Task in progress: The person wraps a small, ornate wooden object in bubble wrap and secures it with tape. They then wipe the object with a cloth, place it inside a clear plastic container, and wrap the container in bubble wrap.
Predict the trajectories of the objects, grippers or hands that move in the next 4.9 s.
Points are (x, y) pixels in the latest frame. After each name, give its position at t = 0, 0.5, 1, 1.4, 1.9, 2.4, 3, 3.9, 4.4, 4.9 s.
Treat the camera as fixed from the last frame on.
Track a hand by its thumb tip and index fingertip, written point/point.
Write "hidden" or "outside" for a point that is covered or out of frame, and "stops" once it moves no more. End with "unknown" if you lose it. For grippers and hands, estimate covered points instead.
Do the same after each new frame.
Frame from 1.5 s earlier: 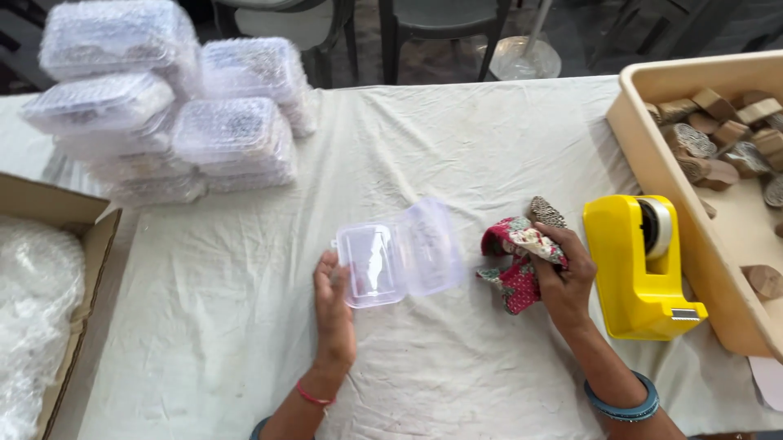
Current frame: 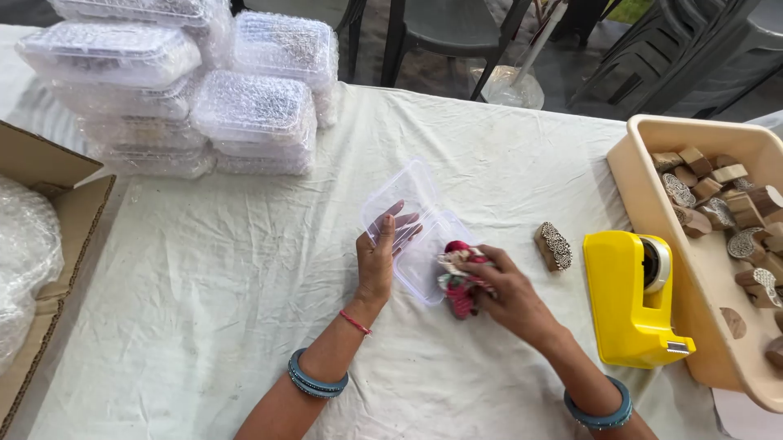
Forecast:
red floral cloth: (462, 276) (454, 244) (424, 267) (445, 244) (433, 220) (429, 243) (412, 255) (443, 252) (429, 242) (437, 248)
clear hinged plastic container: (416, 235) (416, 231) (414, 241) (431, 256) (430, 270) (435, 270) (443, 263) (440, 232) (414, 222) (418, 229)
left hand: (389, 216)/(404, 205) (398, 219)/(408, 203) (392, 218)/(409, 214) (388, 219)/(424, 223) (386, 223)/(426, 233) (391, 225)/(423, 237) (391, 224)/(422, 222) (423, 236)/(441, 222) (390, 223)/(411, 208) (394, 225)/(417, 221)
right hand: (478, 296)/(461, 263) (476, 255)/(474, 224) (432, 274)/(428, 255) (449, 258)/(449, 229) (437, 237)/(435, 209) (441, 263)/(434, 243) (415, 272)/(417, 251) (448, 264)/(450, 239) (423, 259)/(433, 236) (451, 264)/(437, 257)

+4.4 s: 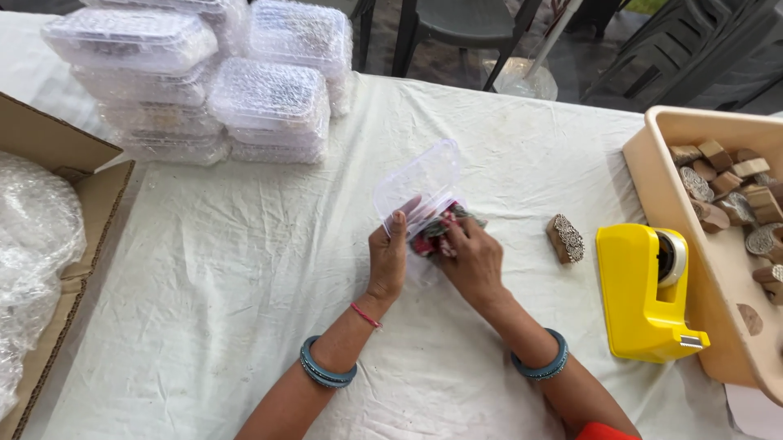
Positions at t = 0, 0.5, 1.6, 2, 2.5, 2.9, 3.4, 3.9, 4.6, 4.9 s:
red floral cloth: (438, 233) (445, 240) (487, 233) (470, 249) (462, 254) (445, 265) (479, 256) (462, 307) (485, 249) (485, 256)
clear hinged plastic container: (423, 213) (427, 220) (412, 221) (447, 245) (393, 206) (400, 216) (410, 217) (485, 299) (409, 214) (416, 218)
left hand: (399, 214)/(420, 199) (404, 216)/(426, 212) (366, 197)/(399, 198) (415, 213)/(435, 221) (349, 204)/(374, 198) (360, 209)/(385, 206) (367, 199)/(392, 201) (468, 257)/(478, 243) (376, 210)/(380, 190) (385, 216)/(383, 197)
right hand: (432, 250)/(442, 228) (459, 256)/(446, 249) (511, 235)/(509, 221) (486, 236)/(466, 224) (474, 251)/(476, 233) (452, 278)/(452, 267) (498, 252)/(495, 246) (462, 267)/(437, 267) (497, 243)/(496, 232) (483, 258)/(495, 248)

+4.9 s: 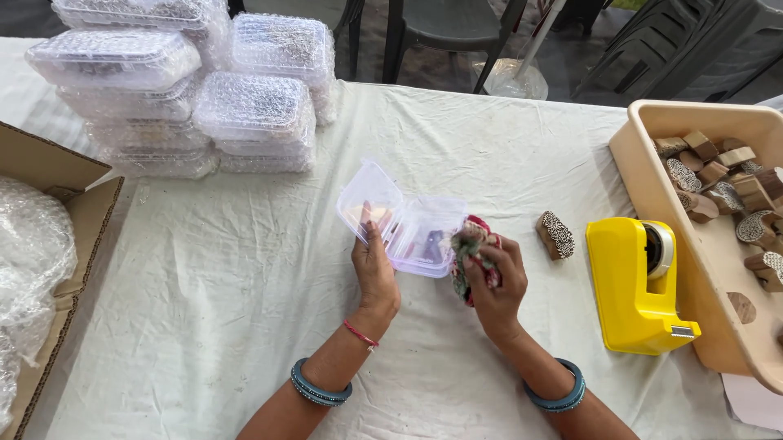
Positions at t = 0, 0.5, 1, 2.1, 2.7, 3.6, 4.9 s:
red floral cloth: (470, 257) (473, 250) (482, 231) (456, 261) (450, 221) (441, 228) (498, 240)
clear hinged plastic container: (401, 222) (420, 213) (436, 241) (453, 232) (440, 260) stops
left hand: (369, 222)/(368, 203) (405, 230)/(407, 209) (420, 231)/(427, 219) (434, 245)/(443, 234) (438, 258)/(438, 244) (430, 263)/(427, 246) (432, 259)/(430, 229)
right hand: (468, 259)/(479, 248) (433, 288)/(431, 278) (468, 250)/(475, 238) (428, 318)/(418, 300) (441, 236)/(452, 209) (430, 263)/(420, 253) (503, 251)/(493, 242)

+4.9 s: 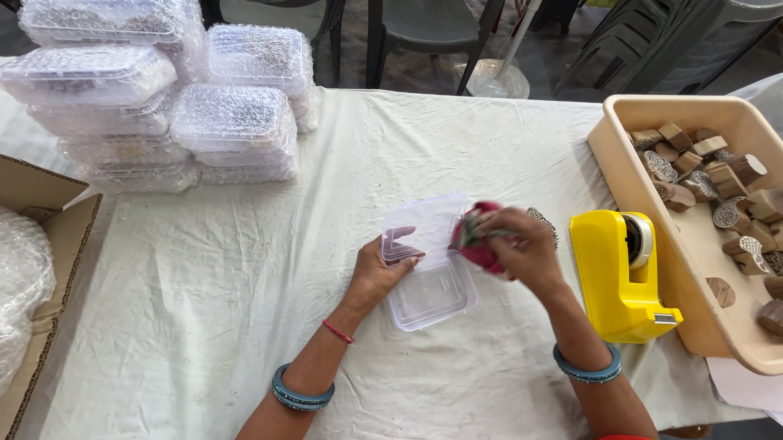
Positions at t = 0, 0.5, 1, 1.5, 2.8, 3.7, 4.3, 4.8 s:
red floral cloth: (481, 237) (475, 242) (477, 235) (477, 237) (469, 229) (538, 294) (550, 289) (550, 289)
clear hinged plastic container: (428, 263) (432, 269) (431, 270) (431, 268) (431, 269) (444, 270) (441, 261) (436, 260)
carved wooden printing block: (543, 226) (543, 226) (543, 226) (543, 226) (543, 226) (543, 226) (541, 228) (471, 265)
left hand: (417, 260)/(414, 230) (416, 248)/(424, 238) (398, 241)/(398, 211) (408, 257)/(405, 220) (441, 287)/(409, 213) (422, 261)/(423, 238) (406, 235)/(408, 222) (407, 234)/(408, 223)
right hand: (487, 248)/(476, 239) (464, 244)/(468, 221) (475, 272)/(464, 246) (482, 281)/(461, 257) (476, 285)/(457, 264) (559, 325)/(542, 312) (533, 241)/(549, 217) (477, 284)/(483, 258)

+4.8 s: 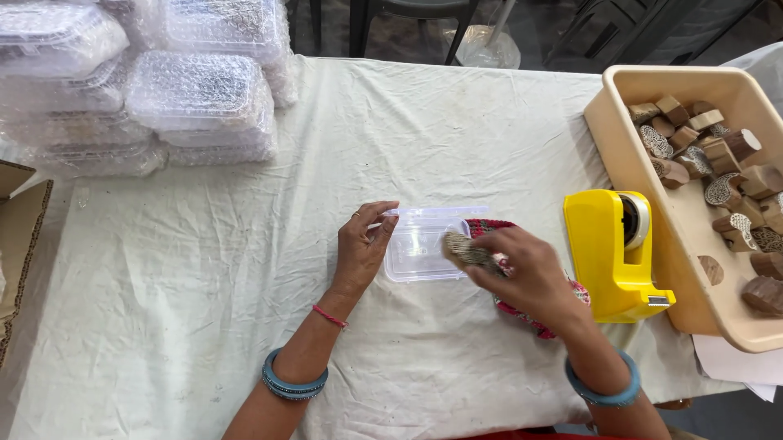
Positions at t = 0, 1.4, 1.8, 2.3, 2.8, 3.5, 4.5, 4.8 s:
carved wooden printing block: (466, 251) (442, 230) stops
left hand: (399, 217)/(399, 205) (377, 240)/(404, 220) (415, 257)/(413, 234) (422, 303)/(421, 226) (420, 297)/(415, 213) (415, 287)/(414, 212) (410, 278)/(390, 196) (407, 272)/(385, 193)
right hand: (472, 270)/(478, 242) (483, 237)/(478, 220) (460, 276)/(457, 233) (458, 280)/(456, 226) (455, 294)/(458, 217) (454, 290)/(453, 222) (469, 270)/(484, 207) (518, 294)/(521, 263)

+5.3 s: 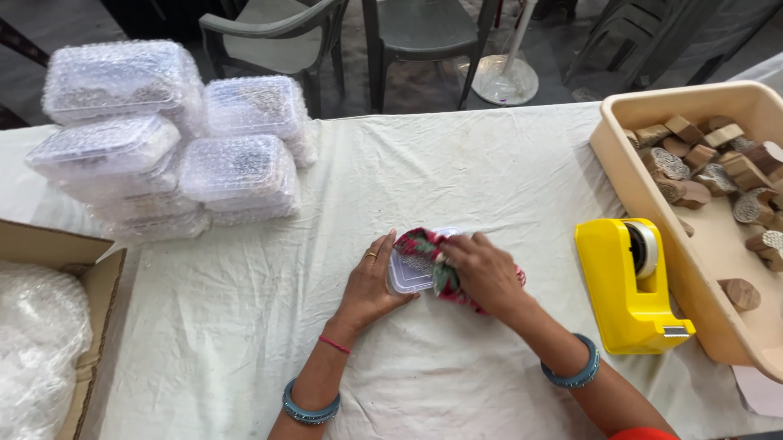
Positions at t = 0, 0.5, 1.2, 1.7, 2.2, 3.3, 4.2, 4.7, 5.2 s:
red floral cloth: (443, 266) (546, 312) (501, 309) stops
carved wooden printing block: (416, 262) (416, 262) (394, 263) (400, 258) (404, 254) (424, 247) stops
small bubble wrap sheet: hidden hidden hidden outside outside (138, 253) (398, 269) (443, 288) (468, 284)
left hand: (419, 298)/(392, 228) (414, 298)/(385, 226) (311, 346)/(292, 295) outside outside (124, 299)/(92, 268) (69, 331)/(17, 286) (446, 330)/(408, 237) (514, 363)/(463, 271)
right hand: (457, 260)/(444, 245) (556, 305)/(566, 277) (419, 271)/(417, 230) (422, 265)/(422, 229) (423, 266)/(422, 230) (182, 260)/(172, 256) (431, 227)/(424, 235) (473, 248)/(463, 249) (492, 248)/(490, 248)

